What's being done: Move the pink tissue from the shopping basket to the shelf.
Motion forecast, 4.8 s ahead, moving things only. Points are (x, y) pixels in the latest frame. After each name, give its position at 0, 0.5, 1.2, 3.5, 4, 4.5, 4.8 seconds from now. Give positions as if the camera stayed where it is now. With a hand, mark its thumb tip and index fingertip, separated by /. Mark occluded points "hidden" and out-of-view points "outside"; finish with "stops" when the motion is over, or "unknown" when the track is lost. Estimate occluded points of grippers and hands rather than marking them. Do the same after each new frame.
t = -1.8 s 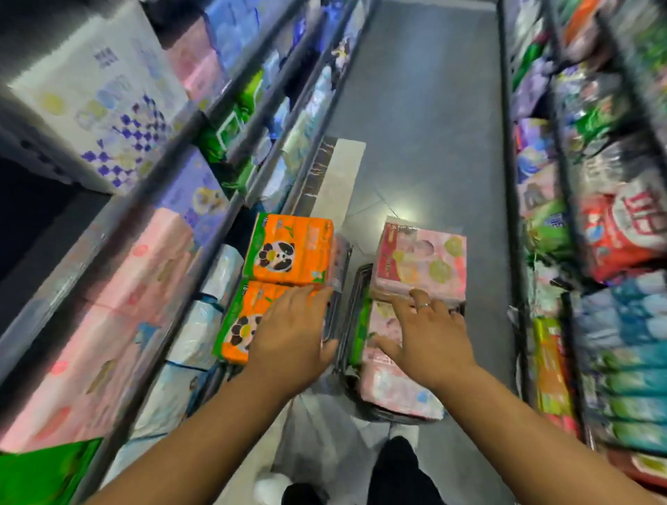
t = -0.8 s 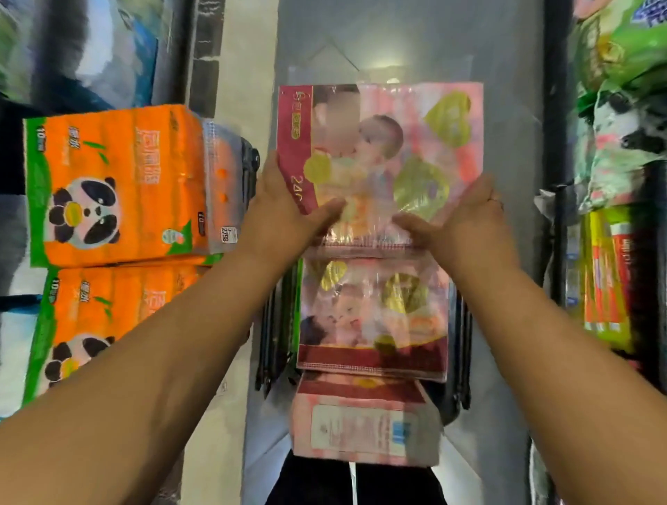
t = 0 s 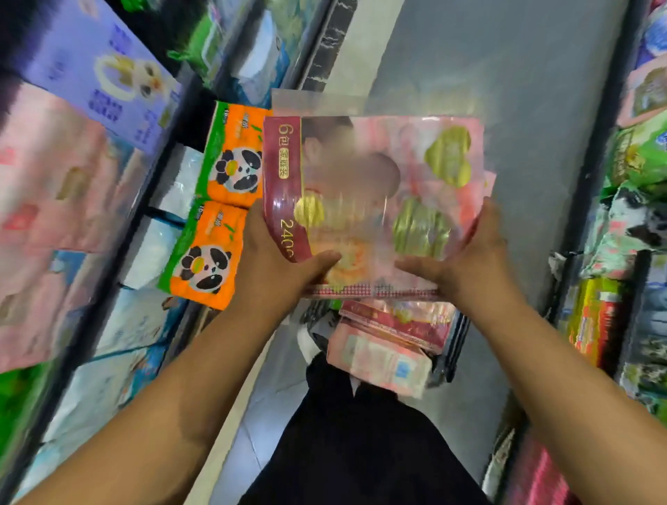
left hand: (340, 252)/(276, 197) outside unknown
right hand: (388, 260)/(468, 194) outside unknown

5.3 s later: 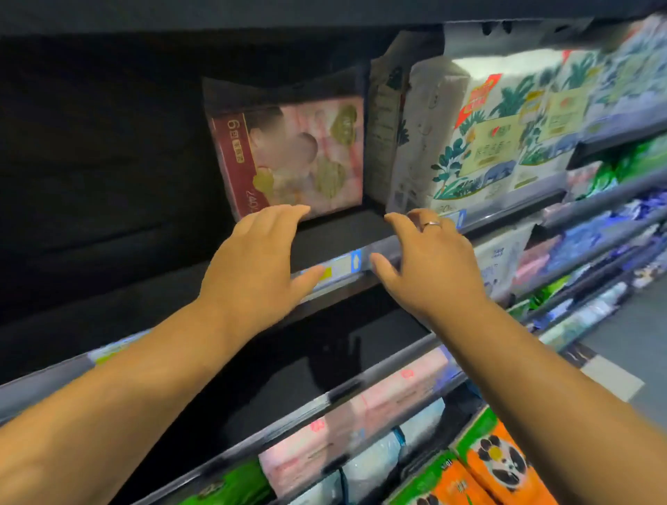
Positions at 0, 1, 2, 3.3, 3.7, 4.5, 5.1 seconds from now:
pink tissue pack with mother-and-baby print: hidden outside outside outside (568, 468) (367, 232) (331, 155)
left hand: (327, 276)/(311, 211) outside outside outside outside/(445, 438) (313, 298)/(266, 242) (300, 219)/(252, 181)
right hand: (379, 260)/(395, 219) outside outside outside outside/(666, 451) (399, 305)/(480, 199) (354, 211)/(390, 140)

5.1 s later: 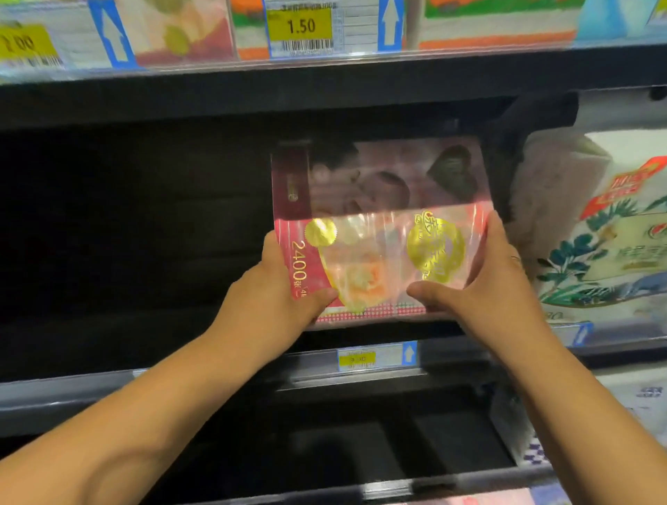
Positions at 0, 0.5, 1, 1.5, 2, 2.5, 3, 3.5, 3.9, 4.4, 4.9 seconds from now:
left hand: (338, 289)/(301, 240) (329, 293)/(289, 251) (336, 291)/(305, 260) (337, 282)/(299, 251) (330, 309)/(292, 237) outside/(369, 410) outside unknown
right hand: (405, 291)/(472, 213) (403, 297)/(469, 242) (389, 295)/(423, 223) (397, 298)/(415, 232) (397, 321)/(427, 267) outside unknown

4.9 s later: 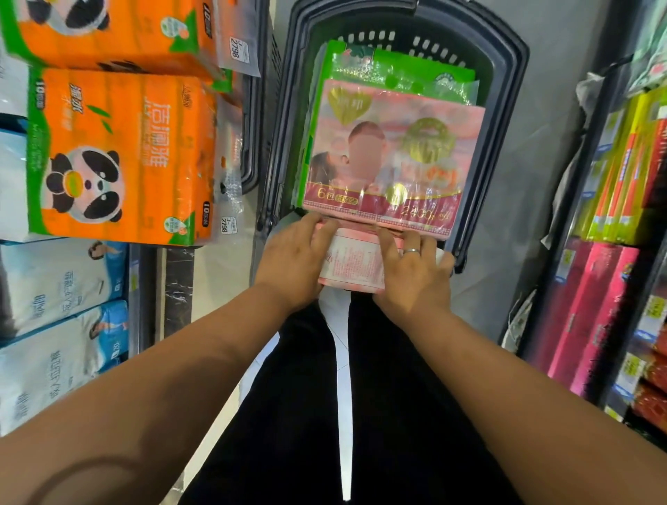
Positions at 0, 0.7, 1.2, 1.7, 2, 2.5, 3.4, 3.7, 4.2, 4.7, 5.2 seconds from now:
pink tissue pack with baby print: (365, 258) (369, 226) (400, 221) (269, 150) hidden hidden hidden hidden hidden hidden hidden
left hand: (323, 274)/(329, 222) (321, 247)/(288, 169) (311, 184)/(287, 160) outside unknown
right hand: (379, 285)/(390, 230) (402, 293)/(429, 195) (493, 273)/(479, 202) unknown

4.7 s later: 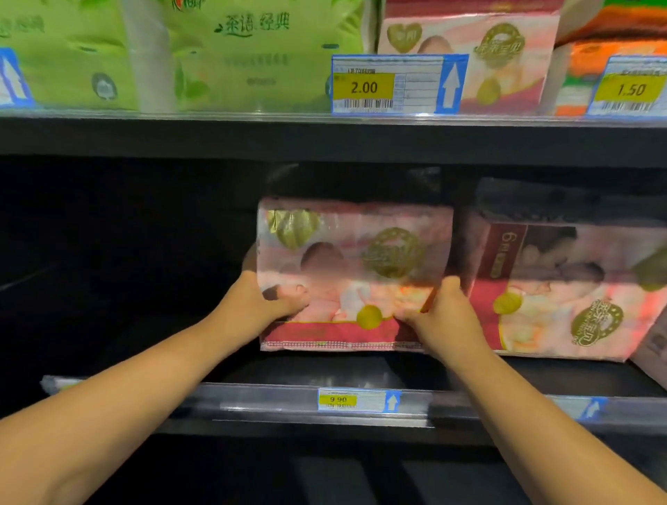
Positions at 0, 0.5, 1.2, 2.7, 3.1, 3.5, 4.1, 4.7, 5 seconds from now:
pink tissue pack with baby print: (352, 276) (364, 266) (367, 240) (378, 237) (366, 236) stops
left hand: (304, 304)/(297, 270) (321, 290)/(294, 236) (332, 257)/(314, 241) (329, 282)/(314, 247) (336, 318)/(330, 262) (390, 434)/(393, 345) outside unknown
right hand: (394, 311)/(431, 294) (377, 316)/(399, 299) (373, 308)/(384, 267) (379, 298)/(385, 260) (374, 311)/(398, 291) (432, 449)/(456, 360) outside unknown

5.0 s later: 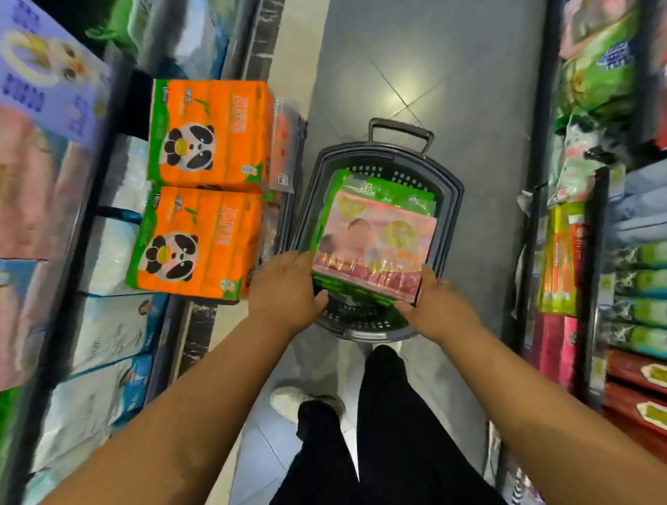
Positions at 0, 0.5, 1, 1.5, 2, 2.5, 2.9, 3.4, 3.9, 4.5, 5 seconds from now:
pink tissue pack with baby print: (373, 247) (377, 244) (362, 251) (220, 288) hidden hidden hidden hidden hidden hidden hidden
left hand: (327, 286)/(309, 249) (356, 254)/(320, 230) (343, 267)/(300, 250) (191, 333)/(121, 307) unknown
right hand: (394, 299)/(425, 261) (387, 268)/(433, 247) (375, 281)/(411, 241) (255, 342)/(289, 253) unknown

